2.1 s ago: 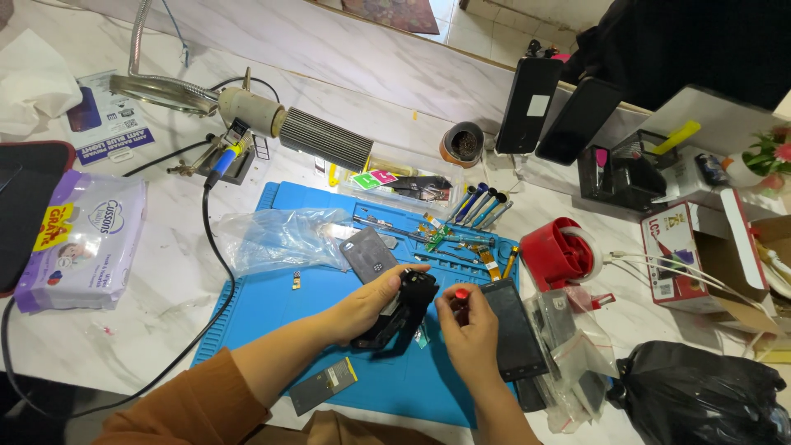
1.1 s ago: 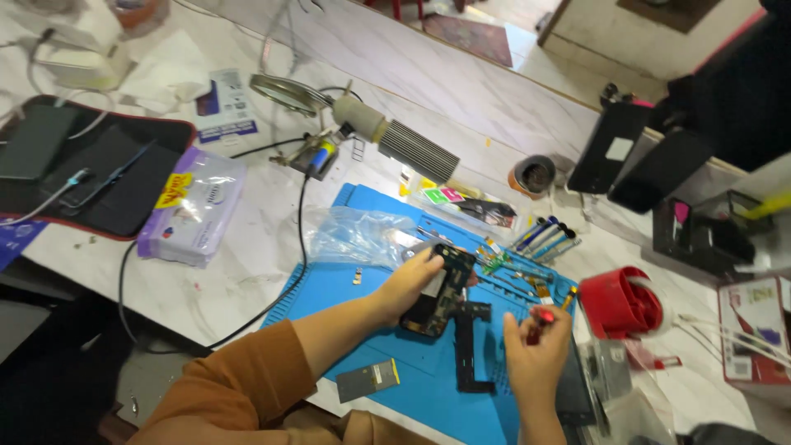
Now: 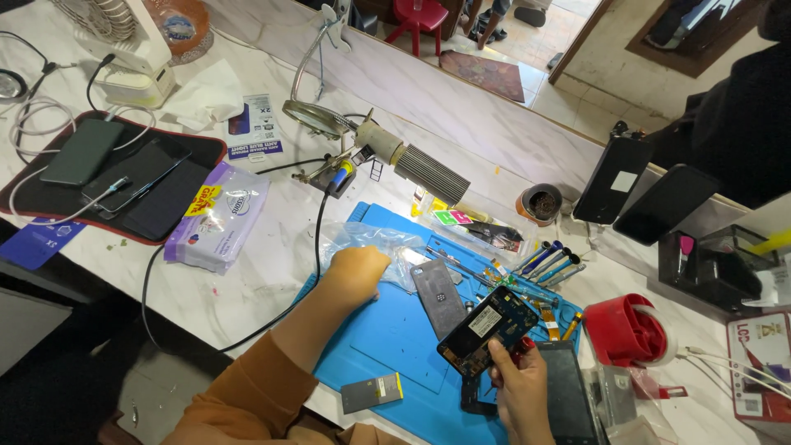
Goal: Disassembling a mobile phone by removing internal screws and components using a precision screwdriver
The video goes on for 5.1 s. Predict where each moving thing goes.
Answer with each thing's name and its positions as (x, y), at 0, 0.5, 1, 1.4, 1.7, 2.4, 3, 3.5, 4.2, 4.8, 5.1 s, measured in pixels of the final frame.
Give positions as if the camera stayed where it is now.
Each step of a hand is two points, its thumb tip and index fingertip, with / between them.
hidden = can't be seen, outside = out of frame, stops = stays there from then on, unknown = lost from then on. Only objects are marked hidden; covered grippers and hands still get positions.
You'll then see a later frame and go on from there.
opened black phone with exposed circuit board: (487, 331) (485, 332) (472, 338) (472, 338) (478, 340) (486, 333) (482, 334) (490, 333) (496, 328) (497, 318) (490, 318)
red precision screwdriver: (525, 345) (522, 346) (511, 345) (509, 343) (515, 347) (523, 343) (519, 343) (528, 342) (531, 340) (535, 332) (524, 336)
small flex cable component: (376, 295) (405, 290) (445, 282) (488, 274) (468, 265) (426, 229) (468, 283) (467, 285) (455, 275) (455, 273) (466, 277)
left hand: (368, 294)/(373, 278) (356, 282)/(367, 284) (433, 289)/(435, 286) (483, 275)/(484, 267) (459, 272)/(461, 262) (427, 237)/(422, 228) (462, 282)/(478, 283) (455, 282)/(473, 282) (456, 276)/(468, 276) (456, 273)/(464, 268) (465, 275)/(461, 264)
right hand: (494, 342)/(504, 352) (491, 341)/(501, 350) (480, 343)/(483, 331) (483, 340)/(491, 344) (487, 344)/(489, 334) (494, 337)/(498, 334) (492, 338)/(495, 324) (500, 336)/(504, 325) (504, 332)/(511, 332) (506, 325)/(514, 318) (496, 330)/(505, 312)

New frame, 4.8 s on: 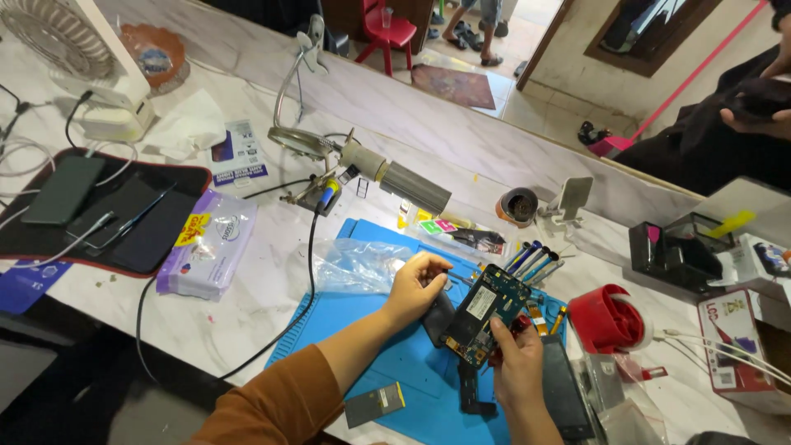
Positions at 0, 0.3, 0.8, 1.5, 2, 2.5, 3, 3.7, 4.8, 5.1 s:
opened black phone with exposed circuit board: (486, 314) (479, 315) (464, 318) (469, 325) (467, 324) (469, 326) (467, 326) (468, 325) (412, 318) (412, 318)
red precision screwdriver: (522, 324) (512, 329) (495, 327) (502, 325) (510, 323) (498, 334) (520, 321) (526, 321) (534, 317) (542, 320)
small flex cable component: (442, 274) (453, 277) (466, 295) (476, 306) (474, 305) (477, 313) (490, 312) (498, 310) (509, 302) (516, 305)
left hand: (444, 275)/(450, 269) (453, 276)/(448, 265) (467, 300)/(463, 292) (469, 306)/(471, 303) (468, 304)/(468, 298) (475, 314)/(475, 305) (466, 297)/(475, 288) (459, 297)/(474, 285) (424, 373)/(414, 345) unknown
right hand: (495, 320)/(501, 312) (486, 326)/(493, 308) (470, 326)/(488, 302) (482, 319)/(492, 302) (482, 316)/(502, 301) (483, 316)/(484, 311) (497, 315)/(495, 311) (502, 312)/(501, 311) (517, 311)/(517, 310) (524, 314)/(525, 313)

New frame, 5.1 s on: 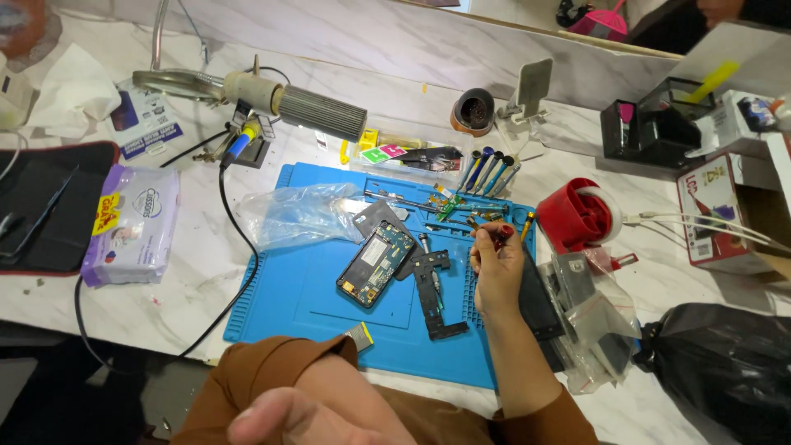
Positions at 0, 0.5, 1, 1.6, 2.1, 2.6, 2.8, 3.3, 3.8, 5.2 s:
black plastic phone midframe: (430, 294) (430, 294) (430, 294) (424, 307) (410, 292) (404, 271) (405, 272) (415, 260) (421, 258) (421, 258)
red precision screwdriver: (502, 234) (494, 235) (492, 235) (489, 236) (502, 240) (480, 248) (480, 253) (467, 254) (458, 253) (481, 239)
right hand: (483, 231)/(483, 230) (474, 233)/(475, 232) (473, 236)/(473, 236) (468, 237)/(469, 236) (481, 238)/(482, 235) (453, 245)/(455, 240) (451, 247)/(453, 243) (444, 246)/(440, 243) (437, 248)/(434, 245) (451, 235)/(458, 237)

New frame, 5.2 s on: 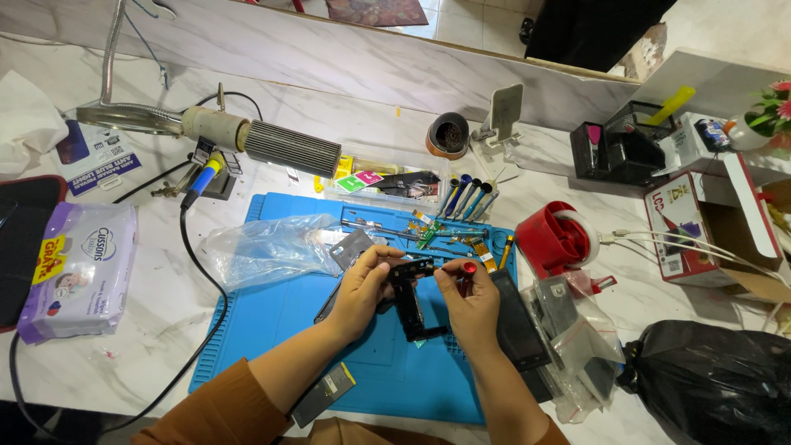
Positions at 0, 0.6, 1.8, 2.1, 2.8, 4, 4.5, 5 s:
black plastic phone midframe: (409, 300) (413, 306) (395, 311) (396, 315) (396, 314) (402, 324) (396, 323) (389, 330)
red precision screwdriver: (467, 272) (464, 277) (429, 294) (431, 301) (439, 296) (455, 297) stops
left hand: (387, 261)/(404, 254) (410, 285)/(413, 268) (407, 279)/(405, 273) (409, 281)/(407, 278) (410, 299)/(412, 280) (412, 292)/(412, 281) stops
right hand: (437, 268)/(444, 270) (436, 270)/(439, 272) (407, 292)/(414, 293) (410, 295)/(415, 295) (418, 290)/(421, 296) (423, 291)/(433, 291) (425, 288)/(424, 284) (421, 288)/(432, 289)

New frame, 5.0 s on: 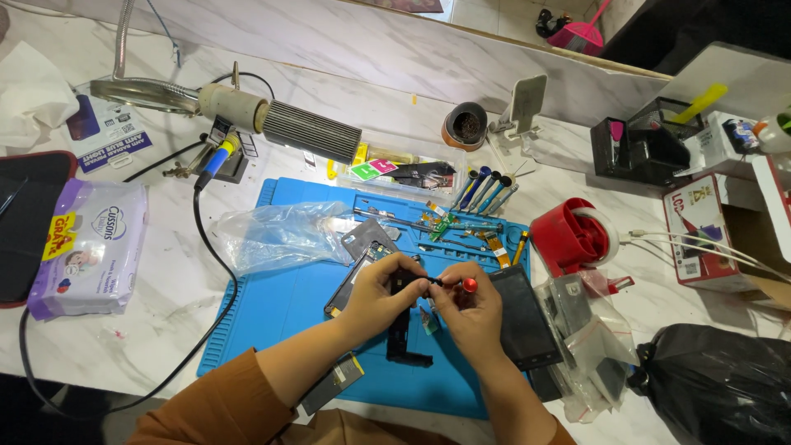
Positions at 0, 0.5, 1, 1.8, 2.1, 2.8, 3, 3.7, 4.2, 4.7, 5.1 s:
opened black phone with exposed circuit board: (353, 281) (353, 281) (353, 281) (353, 281) (353, 281) (353, 281) (353, 281) (353, 281) (372, 292) (380, 299) (393, 287)
black plastic phone midframe: (399, 321) (412, 311) (409, 309) (400, 317) (400, 316) (407, 310) (407, 311) (418, 333) (413, 351) stops
red precision screwdriver: (467, 286) (467, 276) (460, 277) (451, 284) (449, 283) (454, 280) (450, 281) (489, 274) (444, 328) (439, 306) (451, 318)
small flex cable component: hidden hidden hidden hidden hidden hidden hidden (461, 267) (417, 279) (418, 272) (427, 286)
left hand: (428, 282)/(425, 273) (420, 270)/(419, 259) (419, 268)/(415, 258) (423, 276)/(415, 265) (422, 276)/(415, 266) (413, 264)/(411, 261) (416, 267)/(410, 261) (431, 286)/(433, 281) (395, 294)/(386, 233) (395, 302)/(407, 231) (409, 264)/(405, 259)
right hand: (434, 281)/(445, 282) (440, 275)/(440, 275) (430, 280)/(437, 276) (426, 284)/(428, 272) (424, 284)/(425, 276) (426, 278)/(436, 277) (421, 279)/(433, 279) (459, 269)/(466, 269) (426, 299)/(435, 298) (424, 294)/(431, 294) (432, 292)/(438, 289)

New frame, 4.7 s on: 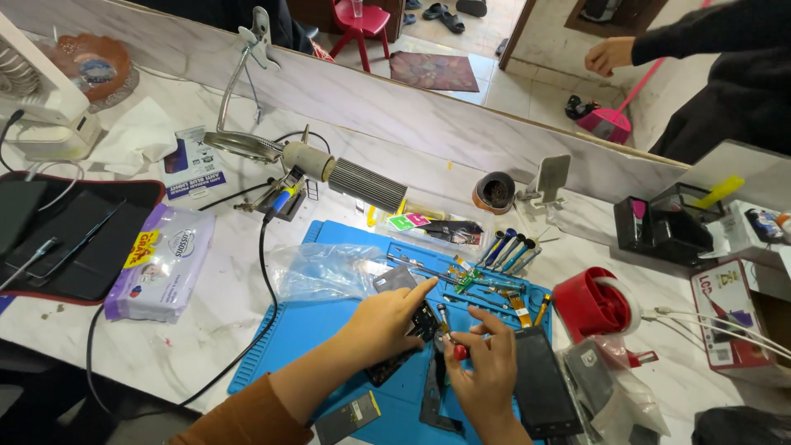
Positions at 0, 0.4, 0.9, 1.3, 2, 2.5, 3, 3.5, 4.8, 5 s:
opened black phone with exposed circuit board: (404, 341) (418, 330) (413, 319) (417, 333) (415, 334) (415, 336) (411, 336) (415, 340) (424, 332) (428, 338)
red precision screwdriver: (460, 354) (470, 366) (466, 367) (465, 372) (468, 361) (469, 368) (468, 364) (471, 363) (498, 348) (495, 354)
small flex cable component: (442, 319) (451, 332) (444, 327) (445, 333) (445, 326) (449, 327) (447, 325) (453, 328) (467, 312) (464, 317)
left hand: (418, 347)/(435, 281) (434, 311)/(430, 306) (419, 282)/(440, 300) (415, 276)/(442, 309) (411, 274)/(442, 311) (411, 276)/(449, 316) (408, 278)/(442, 319) (413, 285)/(447, 324) (412, 282)/(459, 328) (413, 289)/(455, 315)
right hand: (447, 341)/(454, 341) (454, 339)/(461, 336) (448, 339)/(455, 334) (446, 340)/(453, 336) (446, 337)/(450, 329) (451, 335)/(453, 333) (452, 335)/(455, 326) (452, 335)/(456, 328) (470, 321)/(472, 320) (463, 319)/(467, 318)

